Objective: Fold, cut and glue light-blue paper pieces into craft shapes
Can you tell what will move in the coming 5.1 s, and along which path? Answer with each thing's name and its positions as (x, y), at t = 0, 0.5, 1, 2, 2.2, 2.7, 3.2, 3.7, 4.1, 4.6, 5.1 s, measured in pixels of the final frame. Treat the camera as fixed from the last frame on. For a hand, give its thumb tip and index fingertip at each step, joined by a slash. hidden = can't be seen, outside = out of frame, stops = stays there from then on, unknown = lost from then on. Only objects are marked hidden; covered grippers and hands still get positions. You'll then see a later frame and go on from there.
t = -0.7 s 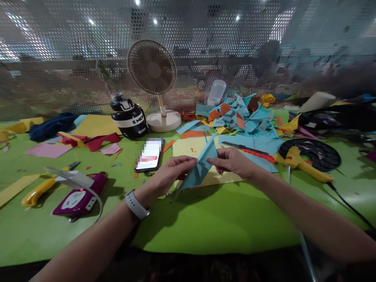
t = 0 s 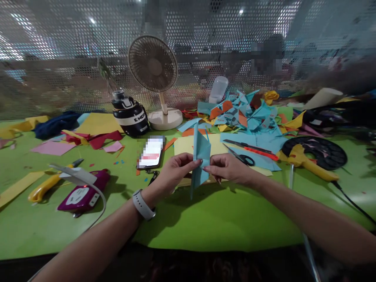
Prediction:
folded light-blue paper shape: (200, 160) (200, 159) (204, 167) (209, 169) (210, 168) (212, 171) (213, 169) (207, 169) (207, 169) (212, 176) (214, 181)
left hand: (203, 162)/(201, 162) (200, 159)/(199, 162) (203, 164)/(197, 170) (206, 172)/(206, 176) (207, 173)/(208, 177) (210, 173)/(211, 176) (211, 175)/(213, 177) (212, 172)/(210, 171) (211, 171)/(209, 171) (213, 174)/(212, 173) (213, 180)/(215, 175)
right hand: (202, 171)/(211, 175) (213, 163)/(205, 159) (215, 165)/(204, 162) (212, 164)/(209, 164) (211, 162)/(211, 162) (209, 163)/(211, 160) (206, 160)/(208, 158) (204, 161)/(206, 153) (203, 160)/(206, 152) (205, 165)/(209, 168) (204, 162)/(212, 174)

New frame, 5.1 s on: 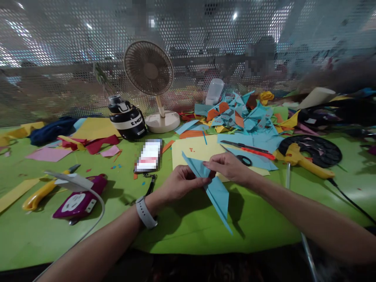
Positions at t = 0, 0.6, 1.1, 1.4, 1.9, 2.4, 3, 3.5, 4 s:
folded light-blue paper shape: (211, 183) (208, 183) (210, 181) (210, 177) (201, 163) (199, 161) (198, 162) (198, 165) (197, 166)
left hand: (210, 181)/(213, 176) (208, 174)/(210, 173) (208, 181)/(211, 174) (206, 178)/(207, 170) (197, 165)/(194, 159) (198, 163)/(197, 167) (197, 163)/(196, 167) (199, 165)/(197, 168) (202, 165)/(193, 174)
right hand: (201, 164)/(210, 176) (201, 167)/(211, 175) (202, 164)/(210, 173) (204, 159)/(213, 169) (202, 166)/(211, 166) (202, 165)/(200, 164) (206, 167)/(200, 161) (209, 174)/(199, 171) (209, 171)/(204, 172)

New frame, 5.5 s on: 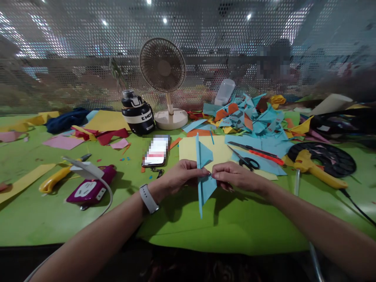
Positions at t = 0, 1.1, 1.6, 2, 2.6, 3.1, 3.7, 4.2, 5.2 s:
folded light-blue paper shape: (204, 173) (206, 172) (205, 164) (203, 162) (200, 153) stops
left hand: (212, 174)/(209, 176) (208, 172)/(204, 176) (206, 161)/(200, 168) (206, 160)/(199, 166) (206, 157)/(203, 164) (204, 155)/(203, 162) (209, 165)/(210, 162) stops
right hand: (212, 177)/(219, 184) (213, 174)/(218, 181) (218, 175)/(206, 164) (214, 179)/(200, 178) (209, 171)/(208, 178) (209, 167)/(212, 171) stops

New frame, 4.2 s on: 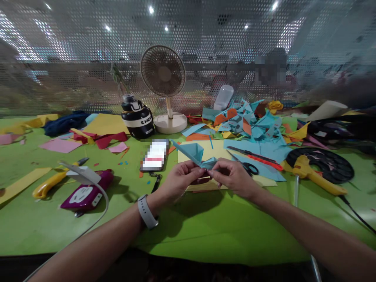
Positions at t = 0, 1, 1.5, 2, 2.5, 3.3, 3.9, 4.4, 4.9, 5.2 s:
folded light-blue paper shape: (197, 157) (197, 158) (194, 154) (196, 155) (197, 156) (202, 152) (211, 171) (204, 181) (202, 163) (196, 166)
left hand: (208, 171)/(210, 168) (209, 170)/(210, 168) (203, 162)/(204, 159) (206, 166)/(203, 152) (205, 165)/(204, 157) (209, 168)/(200, 158) (201, 171)/(207, 167) (194, 163)/(195, 153) (195, 150)/(199, 155) (203, 158)/(205, 165)
right hand: (208, 172)/(213, 178) (207, 172)/(211, 177) (206, 168)/(208, 171) (208, 168)/(204, 179) (209, 167)/(216, 174) (207, 170)/(213, 177) (218, 165)/(219, 165) (212, 187)/(222, 189) (207, 183)/(213, 188) (204, 188)/(213, 192)

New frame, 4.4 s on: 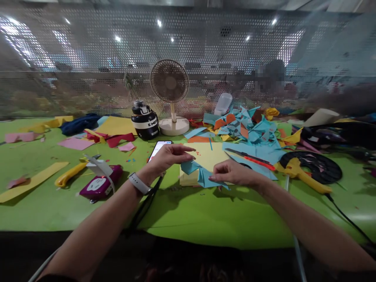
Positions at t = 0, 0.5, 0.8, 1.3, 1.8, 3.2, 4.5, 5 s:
folded light-blue paper shape: (203, 175) (201, 159) (196, 162) (194, 163) (192, 160) (198, 159) (195, 161) (195, 162)
left hand: (194, 159)/(195, 151) (195, 149)/(199, 154) (202, 156)/(204, 162) (199, 156)/(200, 160) (202, 157)/(203, 162) (205, 165)/(206, 163) (207, 166)/(206, 168) (206, 166)/(206, 167)
right hand: (209, 180)/(218, 183) (205, 175)/(210, 181) (202, 181)/(210, 186) (207, 174)/(200, 167) (205, 172)/(205, 174) (206, 167)/(209, 169) (204, 171)/(209, 173) (203, 170)/(208, 173)

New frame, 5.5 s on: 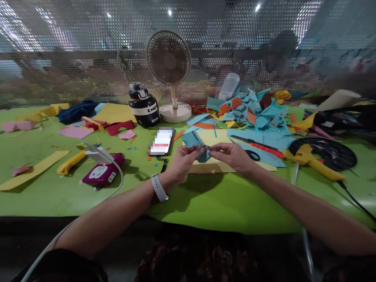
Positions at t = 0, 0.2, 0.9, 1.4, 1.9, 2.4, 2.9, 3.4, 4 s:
folded light-blue paper shape: (196, 146) (195, 144) (197, 145) (196, 144) (198, 143) (202, 142) (187, 141) (190, 151) (195, 162)
left hand: (209, 148)/(209, 148) (209, 147)/(208, 146) (209, 148)/(210, 147) (209, 147)/(210, 144) (215, 155)/(211, 154) (215, 162)/(214, 159) (189, 160)/(184, 168) (191, 176)/(190, 182) (185, 187)/(183, 190)
right hand: (209, 155)/(208, 153) (213, 149)/(213, 150) (209, 155)/(208, 161) (207, 162)/(207, 165) (213, 150)/(219, 161) (224, 137)/(224, 155) (225, 123)/(232, 129) (367, 22)/outside (209, 154)/(200, 154)

